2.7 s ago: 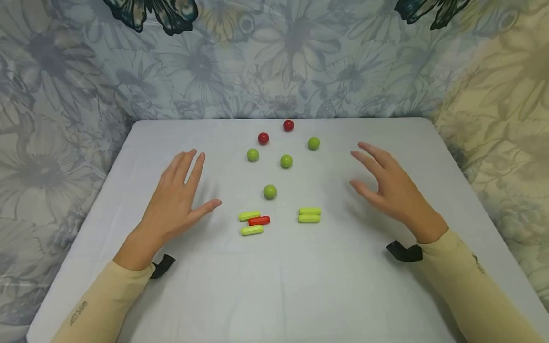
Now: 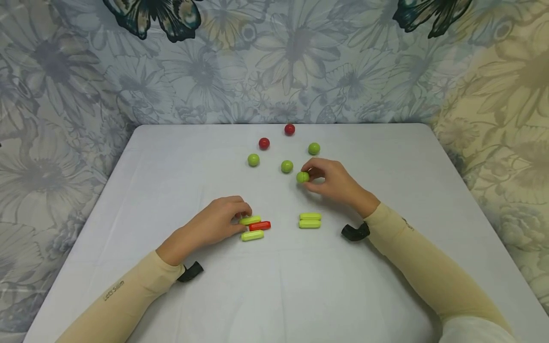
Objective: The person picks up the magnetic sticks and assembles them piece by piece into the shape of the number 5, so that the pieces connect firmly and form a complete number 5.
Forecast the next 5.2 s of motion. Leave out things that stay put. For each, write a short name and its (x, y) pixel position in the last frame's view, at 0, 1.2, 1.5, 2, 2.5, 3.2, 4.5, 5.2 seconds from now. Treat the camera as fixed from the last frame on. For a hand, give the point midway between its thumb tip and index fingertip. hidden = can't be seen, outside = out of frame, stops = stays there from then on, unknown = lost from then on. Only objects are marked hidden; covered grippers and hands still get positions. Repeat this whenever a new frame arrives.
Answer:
lime green magnetic stick: (250, 220) (252, 218) (251, 211) (262, 185) (268, 181) (275, 181) (282, 182) (282, 183)
left hand: (255, 226) (255, 222) (256, 214) (267, 189) (273, 183) (281, 182) (287, 182) (260, 154)

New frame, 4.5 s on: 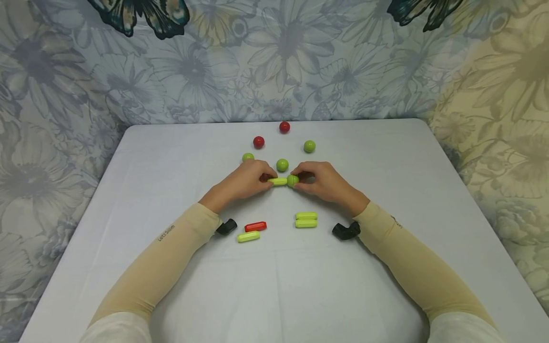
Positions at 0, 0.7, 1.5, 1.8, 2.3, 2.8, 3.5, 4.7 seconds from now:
green magnetic ball: (248, 157) (248, 157) (248, 160) (249, 161) (249, 162) (250, 164) (257, 177) (261, 183)
left hand: (282, 181) (254, 154) (255, 159) (256, 160) (256, 161) (258, 165) (265, 179) (268, 181)

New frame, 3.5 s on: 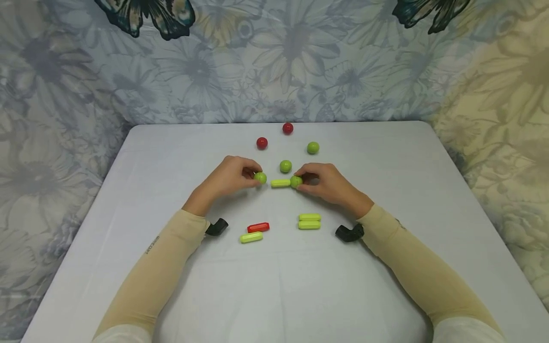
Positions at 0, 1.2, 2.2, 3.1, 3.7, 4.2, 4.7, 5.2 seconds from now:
lime green magnetic stick: (310, 217) (310, 217) (310, 217) (308, 218) (305, 213) (287, 193) (271, 196) (267, 196)
right hand: (304, 185) (304, 185) (309, 179) (318, 218) (313, 215) (296, 196) (280, 198) (276, 199)

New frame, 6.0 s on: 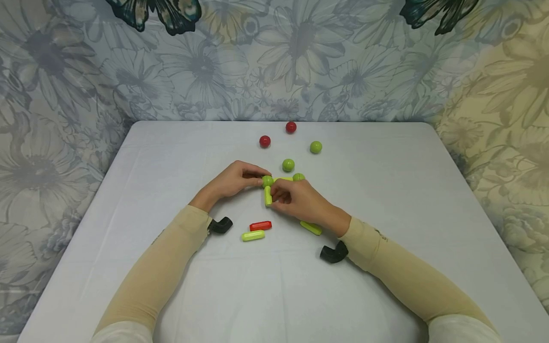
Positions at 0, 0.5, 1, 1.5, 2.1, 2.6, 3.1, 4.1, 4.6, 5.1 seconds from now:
green magnetic ball: (288, 165) (288, 165) (288, 165) (288, 165) (286, 165) (288, 159) (292, 168) (278, 196) (276, 207) (271, 207)
right hand: (279, 203) (282, 200) (303, 161) (297, 161) (295, 164) (298, 159) (302, 169) (288, 199) (285, 209) (281, 211)

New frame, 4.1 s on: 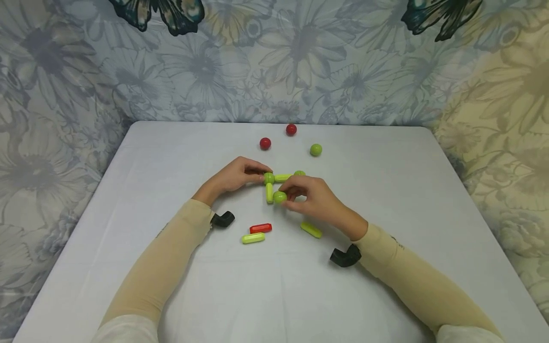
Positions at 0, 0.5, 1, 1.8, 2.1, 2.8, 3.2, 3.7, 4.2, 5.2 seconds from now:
green magnetic ball: (280, 198) (277, 209) (272, 209) (270, 209) (270, 207) (270, 198) stops
lime green magnetic stick: (269, 193) (270, 193) (269, 193) (269, 192) (270, 192) (269, 183) stops
lime green magnetic stick: (311, 230) (311, 230) (311, 230) (311, 230) (311, 230) (311, 230) (311, 230) (311, 230) (310, 227) (305, 205)
left hand: (275, 176) (275, 176) (275, 176) (275, 176) (275, 174) (275, 167) (272, 162) (276, 190) (278, 196) (278, 197)
right hand: (289, 201) (286, 211) (281, 213) (280, 212) (280, 210) (304, 194) (313, 201) (318, 219) (316, 230) (311, 209)

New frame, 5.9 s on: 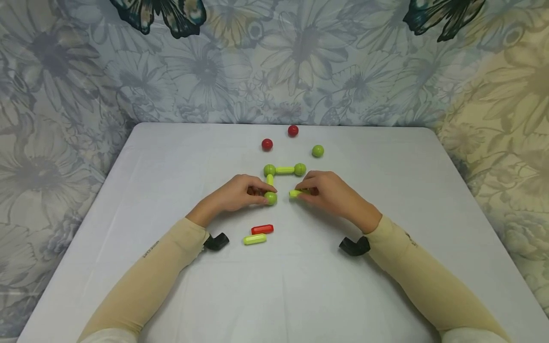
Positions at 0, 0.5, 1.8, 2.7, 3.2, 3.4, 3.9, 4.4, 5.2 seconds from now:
lime green magnetic stick: (298, 193) (294, 194) (287, 196) stops
right hand: (305, 197) (300, 196) (293, 200) (293, 198) (314, 169) (322, 155) (327, 149) stops

